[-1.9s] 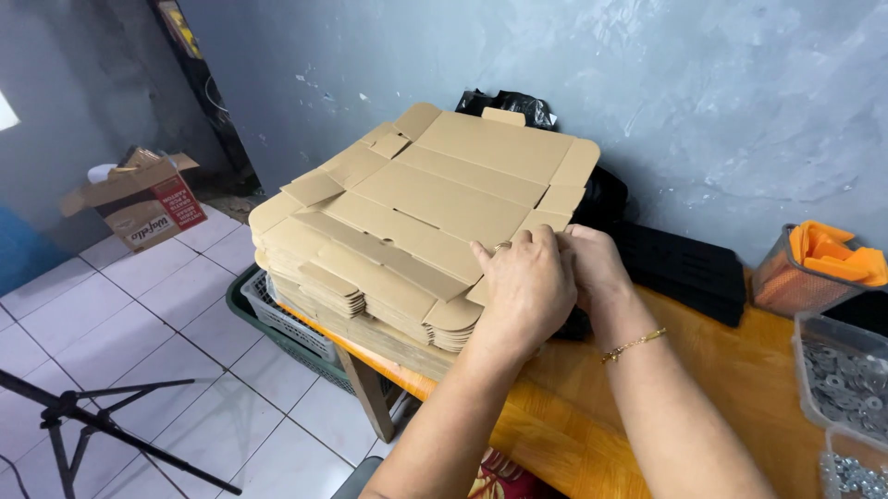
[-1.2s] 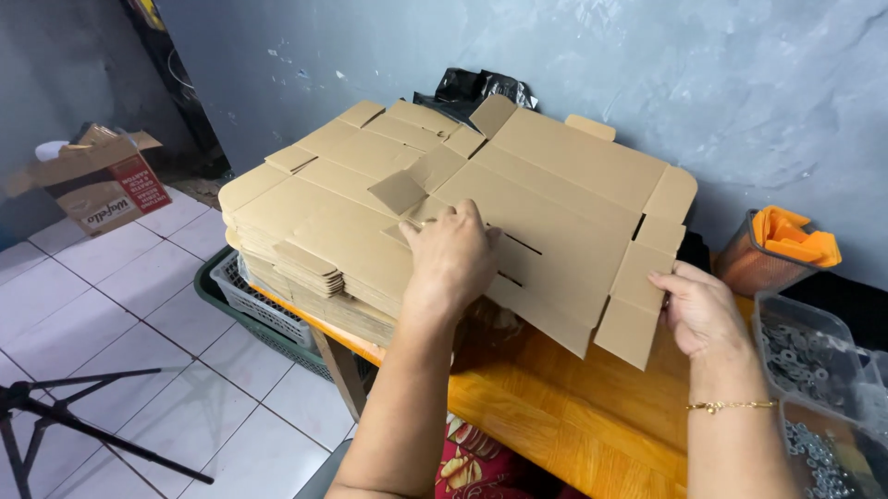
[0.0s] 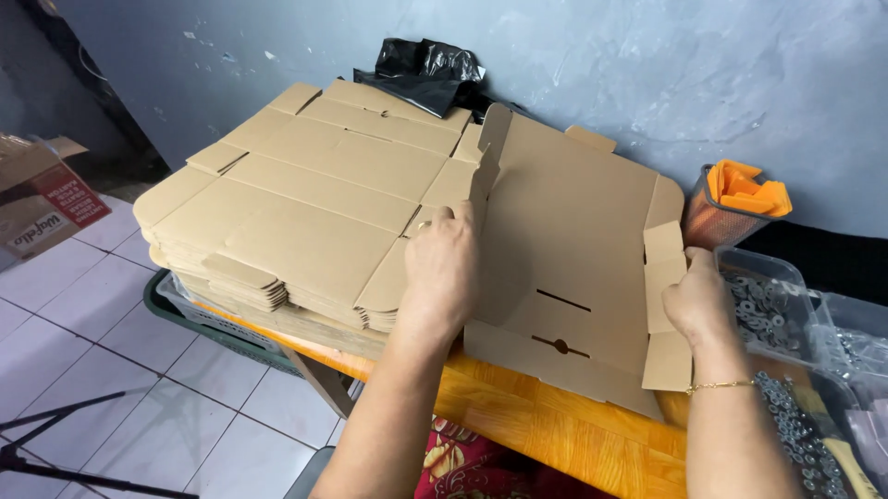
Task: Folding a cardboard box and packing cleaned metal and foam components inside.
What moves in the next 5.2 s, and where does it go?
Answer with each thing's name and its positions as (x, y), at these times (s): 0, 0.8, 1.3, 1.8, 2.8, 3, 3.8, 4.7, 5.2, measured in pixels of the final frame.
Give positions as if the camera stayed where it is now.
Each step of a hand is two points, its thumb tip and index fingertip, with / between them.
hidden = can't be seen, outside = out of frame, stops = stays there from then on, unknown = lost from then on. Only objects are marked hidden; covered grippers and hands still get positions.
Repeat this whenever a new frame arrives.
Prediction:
brown die-cut cardboard box: (572, 256) (579, 286) (582, 304) (619, 279) (612, 321) (612, 322) (607, 317) stops
paintbrush with orange-tipped handle: (839, 455) (839, 455) (839, 455) (839, 455) (835, 433) (883, 410) (611, 255) (605, 227) (606, 232)
left hand: (450, 261)/(462, 223) (485, 286)/(491, 257) (478, 322)/(491, 266) (491, 309)/(513, 282) (554, 347)/(542, 324) (556, 349)/(539, 331) (581, 361)/(557, 310) stops
right hand: (679, 288)/(684, 254) (682, 331)/(701, 306) (679, 322)/(716, 306) (736, 321)/(751, 309) (835, 464)/(848, 436) (883, 434)/outside (607, 256)/(604, 265) (599, 226)/(588, 240) (597, 238)/(593, 248)

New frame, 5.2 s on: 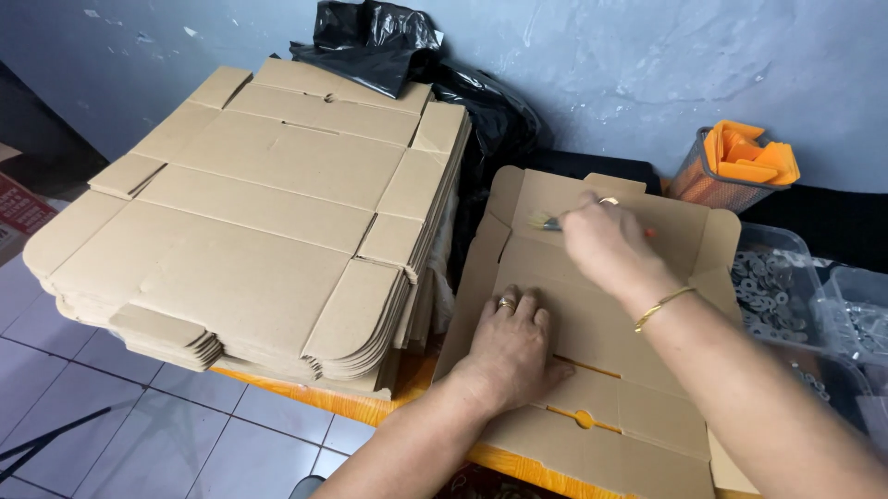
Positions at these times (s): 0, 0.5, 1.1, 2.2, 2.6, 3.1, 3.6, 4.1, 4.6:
paintbrush with orange-tipped handle: (590, 226) (554, 252) (545, 285) (692, 325) (664, 464) (597, 433) (566, 449) outside (754, 350)
left hand: (569, 375)/(539, 318) (577, 370)/(535, 321) (575, 369)/(540, 315) (532, 340)/(530, 322) (515, 339)/(526, 320) (550, 290)/(516, 256) (522, 269)/(491, 249) (576, 372)/(546, 306) (570, 378)/(549, 307)
right hand: (580, 231)/(576, 242) (561, 255)/(539, 257) (561, 281)/(541, 288) (718, 346)/(674, 339) (675, 452)/(656, 464) (618, 419)/(577, 404) (585, 443)/(581, 458) outside (739, 364)/(728, 359)

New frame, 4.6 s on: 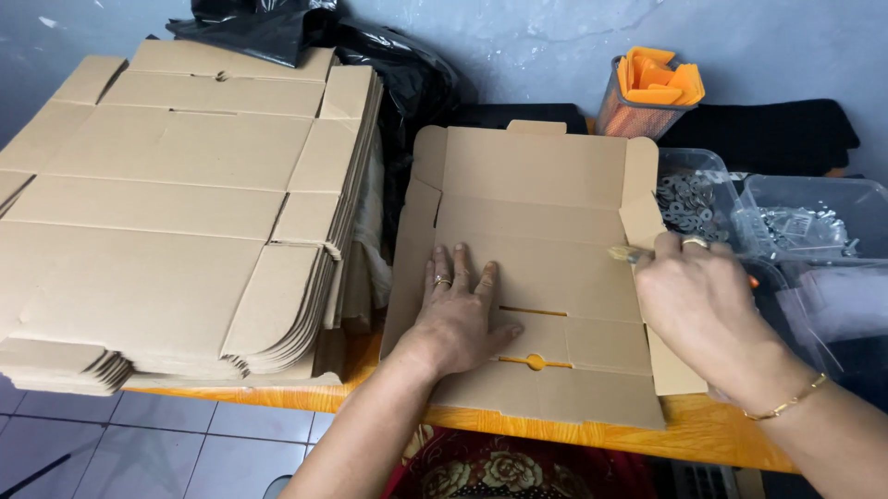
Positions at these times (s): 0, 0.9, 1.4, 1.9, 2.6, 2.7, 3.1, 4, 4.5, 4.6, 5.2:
paintbrush with orange-tipped handle: (677, 266) (651, 287) (632, 273) (572, 292) (618, 193) (616, 199) (658, 286) (780, 345) (798, 359) stops
left hand: (519, 328)/(491, 262) (511, 311)/(490, 264) (508, 291)/(489, 264) (507, 263)/(465, 240) (513, 289)/(488, 266) (511, 292)/(488, 264) (518, 302)/(486, 265) (537, 348)/(510, 336) (518, 322)/(497, 327) (519, 324)/(500, 326) (463, 314)/(480, 269)
right hand: (669, 283)/(660, 281) (689, 313)/(664, 309) (635, 284)/(626, 282) (566, 316)/(562, 314) (625, 207)/(620, 211) (619, 223)/(613, 228) (677, 315)/(656, 317) (781, 367)/(760, 329) (623, 453)/(617, 390) (612, 447)/(606, 385) (681, 350)/(676, 320)

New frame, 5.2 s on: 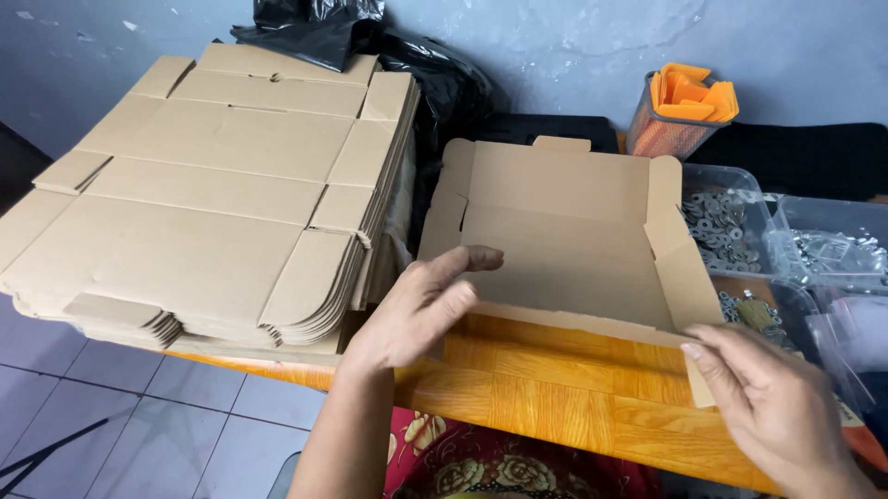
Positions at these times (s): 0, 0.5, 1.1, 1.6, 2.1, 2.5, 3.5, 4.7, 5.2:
brown die-cut cardboard box: (555, 256) (553, 250) (559, 241) (556, 246) (571, 252) (564, 244) (588, 233) (570, 247) (556, 235)
left hand: (478, 294)/(498, 261) (462, 286)/(439, 279) (457, 276)/(442, 229) (453, 305)/(446, 290) (466, 326)/(471, 316) (475, 290)/(444, 260) (463, 321)/(452, 257) (472, 327)/(492, 275) (511, 281)/(472, 229)
right hand: (692, 357)/(689, 327) (686, 333)/(695, 283) (670, 418)/(682, 352) (713, 401)/(698, 367) (711, 324)/(715, 296) (694, 337)/(700, 340) (768, 317)/(768, 316) (707, 335)/(725, 287) (652, 334)/(725, 263)

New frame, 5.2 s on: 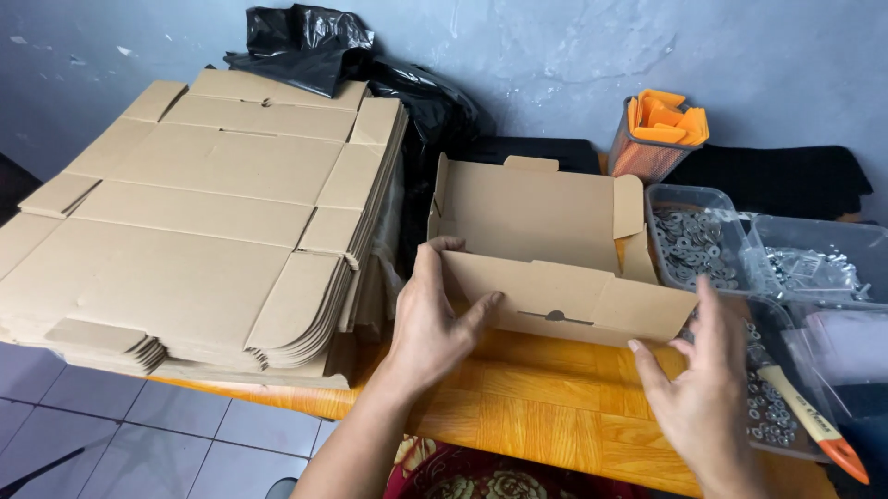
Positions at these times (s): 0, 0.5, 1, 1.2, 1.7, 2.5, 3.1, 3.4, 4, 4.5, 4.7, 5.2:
brown die-cut cardboard box: (538, 254) (535, 253) (533, 252) (533, 253) (536, 257) (545, 264) (543, 268) (543, 269) (545, 269) (544, 269) (542, 271) (550, 288)
left hand: (496, 298)/(458, 248) (493, 293)/(480, 280) (479, 329)/(487, 342) (484, 333)/(491, 344) (491, 346)/(495, 358) (527, 266)/(486, 271) (434, 227)/(437, 227) (436, 232)/(438, 221) (515, 295)/(502, 278) (505, 322)/(490, 274) (512, 326)/(490, 301) (514, 322)/(490, 304)
right hand: (634, 349)/(699, 279) (613, 356)/(633, 297) (580, 359)/(601, 319) (563, 348)/(586, 340) (559, 356)/(596, 355) (558, 359)/(596, 359) (564, 366)/(595, 362) (575, 374)/(597, 354) (567, 319)/(565, 299) (561, 337)/(566, 329) (575, 314)/(584, 317) (563, 164)/(551, 154)

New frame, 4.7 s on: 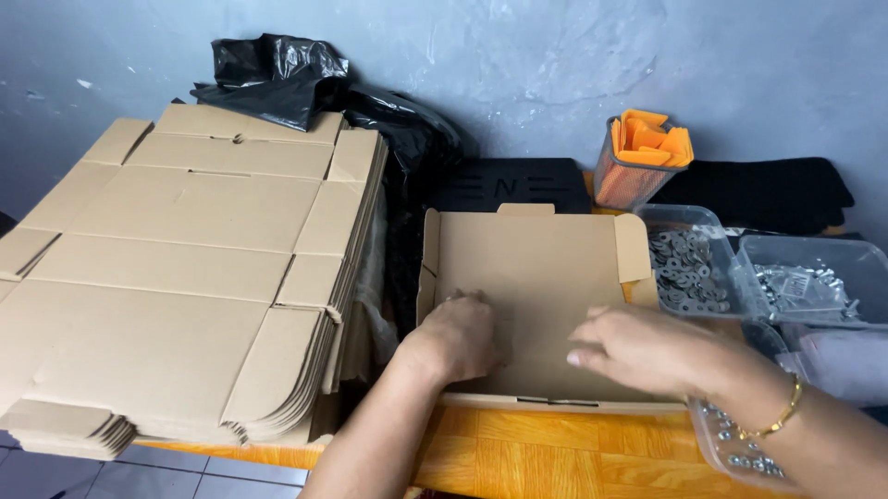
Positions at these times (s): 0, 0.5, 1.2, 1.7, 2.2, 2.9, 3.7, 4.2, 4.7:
brown die-cut cardboard box: (534, 305) (543, 321) (535, 326) (537, 325) (543, 326) (544, 315) (544, 333) (548, 302) (557, 295)
paintbrush with orange-tipped handle: (791, 402) (791, 402) (791, 402) (791, 402) (791, 402) (791, 402) (791, 402) (791, 402) (758, 400)
black slotted plate with N cutout: (506, 187) (506, 187) (505, 183) (503, 185) (503, 164) (560, 181) (564, 319) (552, 311) (551, 292)
left hand: (507, 367)/(483, 338) (508, 360)/(482, 341) (512, 399)/(496, 348) (513, 392)/(496, 337) (514, 388)/(500, 321) (490, 307)/(487, 270) (494, 273)/(516, 263) (478, 273)/(488, 240) (474, 254)/(490, 236)
right hand: (571, 355)/(580, 355) (550, 189)/(537, 177) (534, 199)/(527, 163) (530, 189)/(535, 160) (528, 155)/(539, 156) (610, 168)/(609, 167) (692, 390)/(657, 327) (605, 408)/(619, 390) (705, 407)/(731, 360)

